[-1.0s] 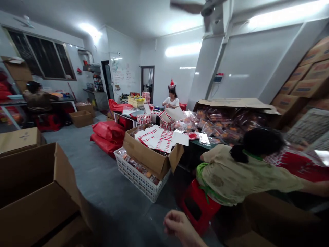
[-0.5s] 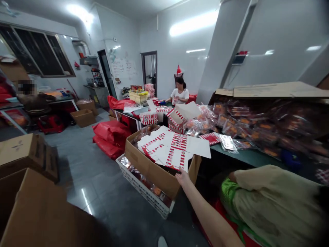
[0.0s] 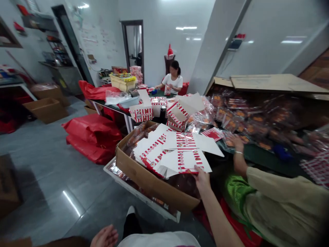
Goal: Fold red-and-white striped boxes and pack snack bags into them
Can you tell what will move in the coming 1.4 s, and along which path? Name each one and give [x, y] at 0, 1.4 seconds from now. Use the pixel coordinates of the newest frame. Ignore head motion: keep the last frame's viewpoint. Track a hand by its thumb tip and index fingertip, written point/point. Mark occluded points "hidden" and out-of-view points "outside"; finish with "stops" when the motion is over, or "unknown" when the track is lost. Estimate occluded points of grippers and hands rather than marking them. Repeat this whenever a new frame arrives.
stack of flat red-and-white striped box blanks: [187, 151] [156, 133]
left hand: [116, 213]/[114, 217] [147, 132]/[147, 133]
right hand: [193, 165]/[198, 163] [157, 156]/[158, 159]

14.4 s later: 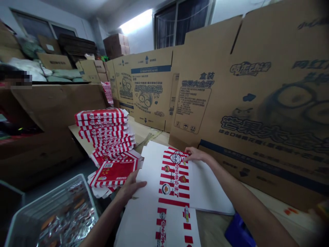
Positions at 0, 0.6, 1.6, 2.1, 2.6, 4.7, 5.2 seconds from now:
stack of flat red-and-white striped box blanks: [174, 199] [173, 198] [176, 192] [166, 168] [184, 168] [176, 183] [177, 197]
left hand: [148, 182]/[147, 172] [146, 185]/[146, 173] [140, 194]/[140, 179] [136, 182]/[139, 172] [116, 205]/[127, 170] [146, 234]/[145, 220] outside/[156, 229]
right hand: [183, 161]/[183, 156] [182, 163]/[180, 159] [188, 166]/[182, 159] [217, 156]/[211, 144] [234, 159]/[227, 148] [210, 153]/[206, 143] [190, 166]/[188, 162]

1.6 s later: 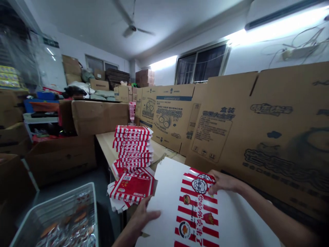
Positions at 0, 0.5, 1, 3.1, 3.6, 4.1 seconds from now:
stack of flat red-and-white striped box blanks: [198, 223] [196, 190] [210, 195] [198, 212] [196, 234] [198, 239]
left hand: [160, 215]/[159, 199] [172, 195]/[171, 188] [145, 218]/[153, 185] outside outside outside
right hand: [211, 195]/[204, 187] [248, 188]/[238, 175] [266, 196]/[256, 183] [235, 186]/[230, 174] [211, 198]/[207, 194] [208, 203]/[205, 197]

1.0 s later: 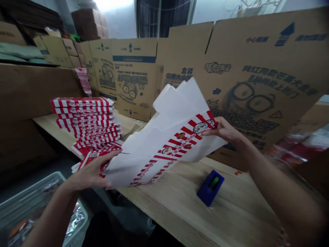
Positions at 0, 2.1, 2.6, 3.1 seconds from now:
stack of flat red-and-white striped box blanks: [167, 145] [161, 161] [162, 174] [164, 176]
left hand: [110, 179]/[118, 153] [137, 199]/[136, 193] [142, 211]/[145, 201] [145, 206]/[144, 201]
right hand: [203, 135]/[199, 129] [188, 135]/[185, 128] [173, 149]/[171, 147] [172, 153]/[170, 150]

